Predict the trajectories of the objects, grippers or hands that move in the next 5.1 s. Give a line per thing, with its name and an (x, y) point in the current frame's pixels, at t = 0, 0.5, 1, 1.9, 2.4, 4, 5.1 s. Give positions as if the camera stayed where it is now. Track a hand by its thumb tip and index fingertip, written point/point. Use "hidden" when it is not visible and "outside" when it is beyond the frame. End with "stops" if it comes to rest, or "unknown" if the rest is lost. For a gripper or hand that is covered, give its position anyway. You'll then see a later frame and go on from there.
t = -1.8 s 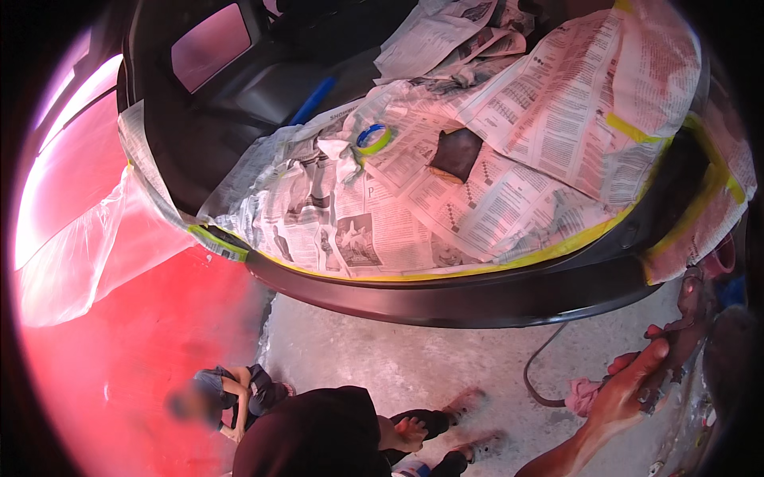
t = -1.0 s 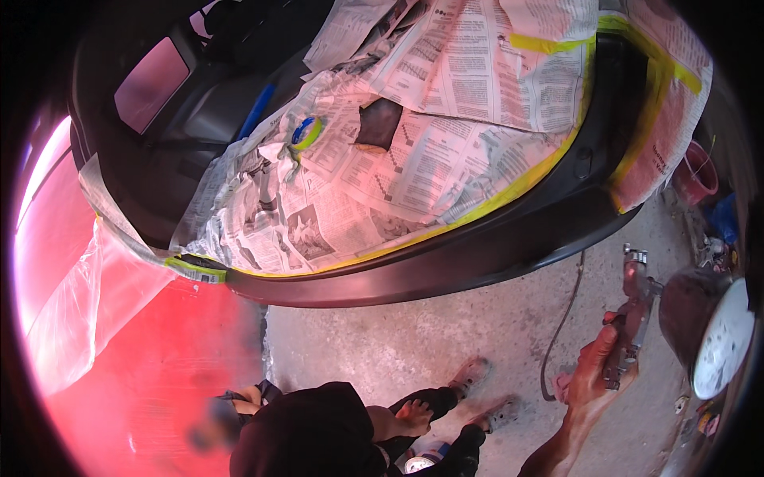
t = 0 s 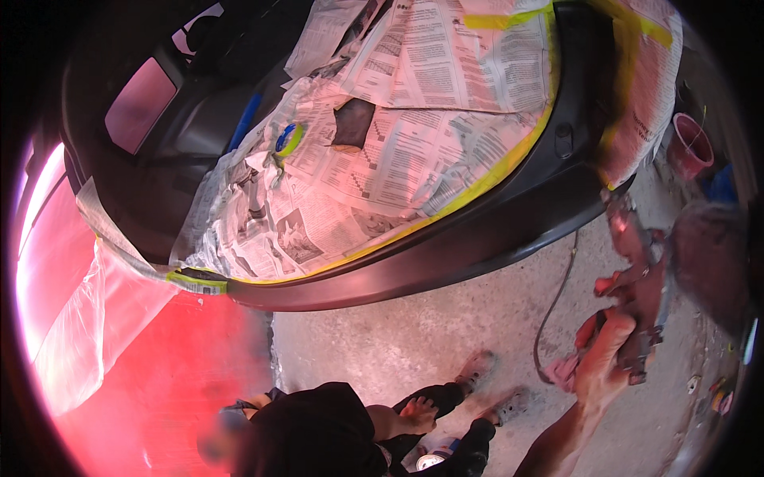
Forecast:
paint spray gun with metal cup: (645, 280) (596, 300) (624, 310) (670, 327) (640, 318) (423, 376) (473, 381)
black air hose: (549, 310) (552, 324) (542, 326) (569, 329) (577, 341) (490, 381) (558, 363)
right hand: (631, 314)/(626, 268) (570, 331)/(571, 322) (601, 325)/(591, 321) (655, 332)/(651, 318) (637, 333)/(612, 328) (416, 408)/(425, 403) (465, 398)/(470, 393)

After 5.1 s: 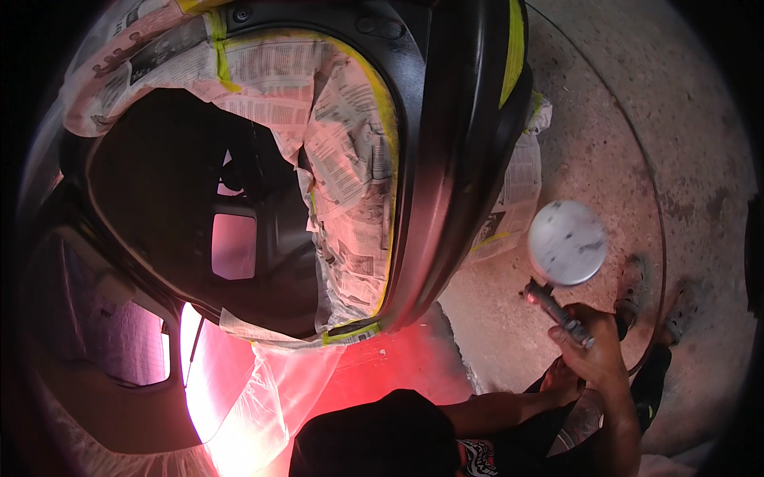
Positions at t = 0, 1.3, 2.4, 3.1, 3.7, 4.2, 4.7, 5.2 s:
paint spray gun with metal cup: (556, 308) (560, 300) (593, 291) (541, 330) (547, 423) (545, 450) (532, 442) (508, 361)
black air hose: (660, 227) (629, 128) (638, 138) (602, 242) (567, 301) (627, 378) (564, 352) (455, 363)
left hand: (582, 385)/(581, 367) (588, 380)/(587, 360) (585, 381)/(584, 362) (526, 354)/(528, 344) (566, 242)/(580, 249) (611, 394)/(618, 390) (541, 352)/(542, 349) (472, 373)/(480, 353)
right hand: (549, 334)/(564, 323) (544, 338)/(568, 318) (589, 314)/(597, 304) (527, 350)/(539, 341) (532, 431)/(538, 422) (531, 450)/(534, 440) (516, 452)/(518, 445) (496, 365)/(503, 353)

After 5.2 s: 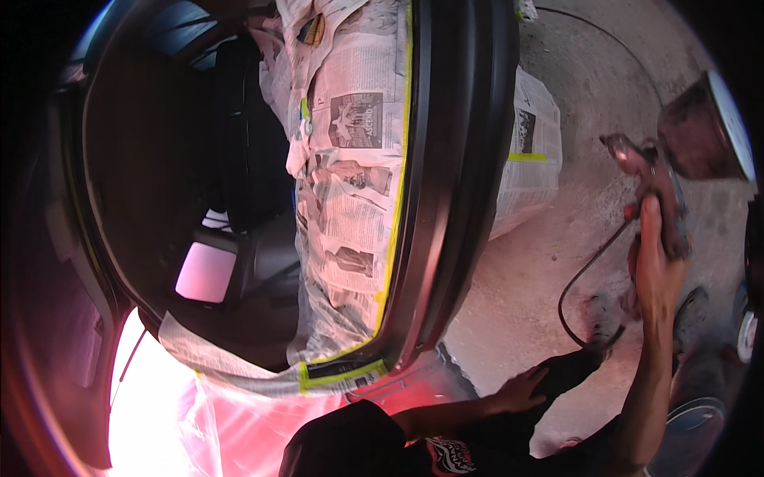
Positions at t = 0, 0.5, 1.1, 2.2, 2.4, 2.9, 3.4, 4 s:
paint spray gun with metal cup: (657, 185) (562, 291) (629, 42) (638, 124) (626, 178) (621, 158) (602, 164) (503, 75)
black air hose: (563, 292) (621, 208) (552, 230) (569, 269) (559, 276) (591, 280) (589, 318) (488, 315)
left hand: (541, 398)/(545, 365) (552, 378)/(550, 359) (560, 280)/(549, 268) (580, 281)/(578, 270) (582, 283)/(583, 276) (599, 278)/(598, 271) (585, 260)/(574, 243) (569, 338)/(562, 323)
right hand: (648, 199)/(638, 206) (561, 304)/(573, 304) (623, 59)/(622, 66) (645, 147)/(633, 140) (629, 209)/(622, 205) (627, 187)/(620, 181) (619, 195)/(599, 165) (499, 117)/(548, 103)

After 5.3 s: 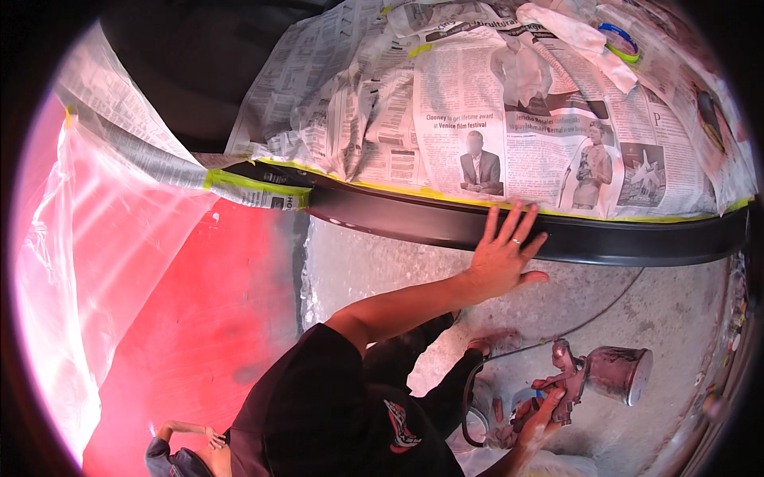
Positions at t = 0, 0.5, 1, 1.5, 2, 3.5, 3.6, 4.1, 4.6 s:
paint spray gun with metal cup: (573, 376) (610, 346) (581, 322) (634, 336) (662, 319) (579, 356) (603, 358) (425, 286) (342, 245)
black air hose: (501, 355) (507, 344) (501, 360) (531, 347) (563, 386) (606, 379) (655, 316) (491, 320) (380, 280)
left hand: (544, 280)/(543, 238) (418, 367)/(421, 347) (420, 375)/(415, 362) (414, 372)/(411, 358) (412, 370)/(409, 355) (410, 373)/(406, 351) (404, 372)/(401, 350) (396, 366)/(398, 338) (386, 360)/(393, 334)
right hand: (563, 389)/(548, 384) (600, 362)/(581, 359) (573, 339)/(556, 340) (628, 349)/(607, 340) (652, 322)/(644, 314) (564, 372)/(548, 375) (587, 369)/(575, 363) (407, 305)/(409, 311) (327, 252)/(330, 263)

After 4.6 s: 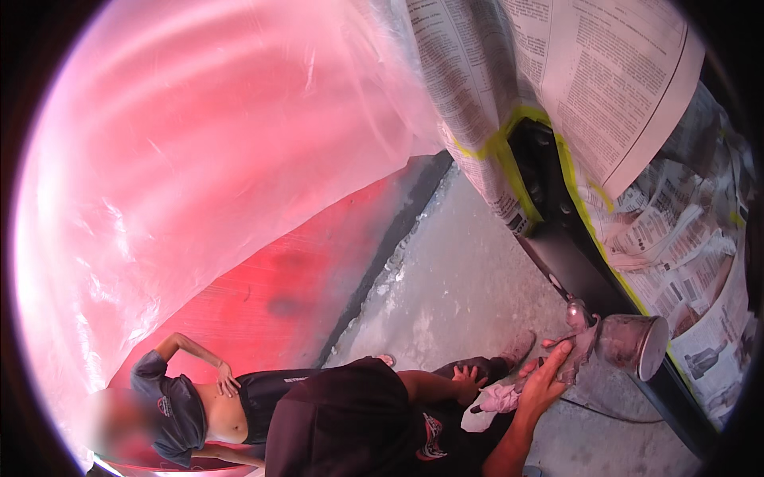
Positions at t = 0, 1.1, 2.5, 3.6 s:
paint spray gun with metal cup: (583, 342) (575, 335) (591, 380) (625, 419)
black air hose: (609, 415) (591, 376) (613, 414) (635, 445)
right hand: (568, 343)/(547, 342) (561, 336)/(551, 328) (571, 386)/(565, 386) (613, 427)/(598, 422)

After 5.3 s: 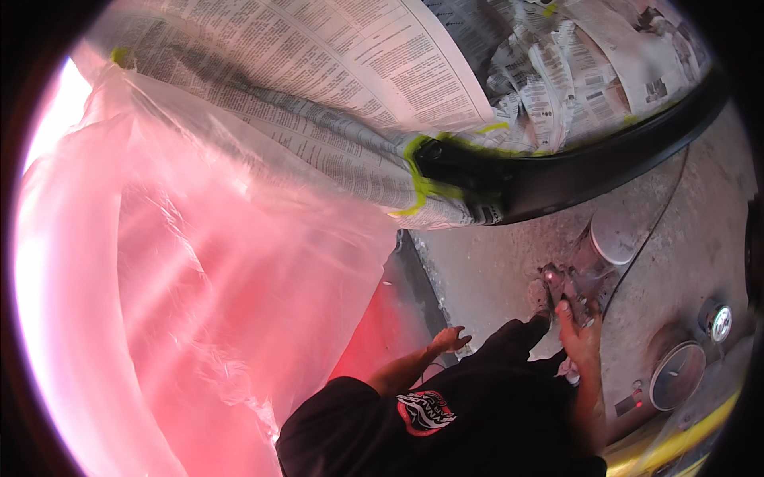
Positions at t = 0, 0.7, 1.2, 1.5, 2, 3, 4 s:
paint spray gun with metal cup: (571, 289) (618, 256) (599, 235) (556, 249) (694, 228) (541, 224) (722, 225)
black air hose: (645, 242) (653, 267) (673, 263) (673, 244) (714, 177) (674, 263) (732, 163)
left hand: (473, 337)/(465, 326) (487, 292)/(486, 275) (414, 170)/(374, 149) (409, 172)/(378, 150) (334, 138)/(311, 122) (340, 132)/(321, 116) (322, 146)/(308, 130)
right hand: (564, 304)/(566, 303) (605, 267)/(607, 260) (581, 250)/(585, 245) (553, 263)/(556, 257) (681, 228)/(682, 227) (536, 243)/(527, 230) (718, 226)/(705, 236)

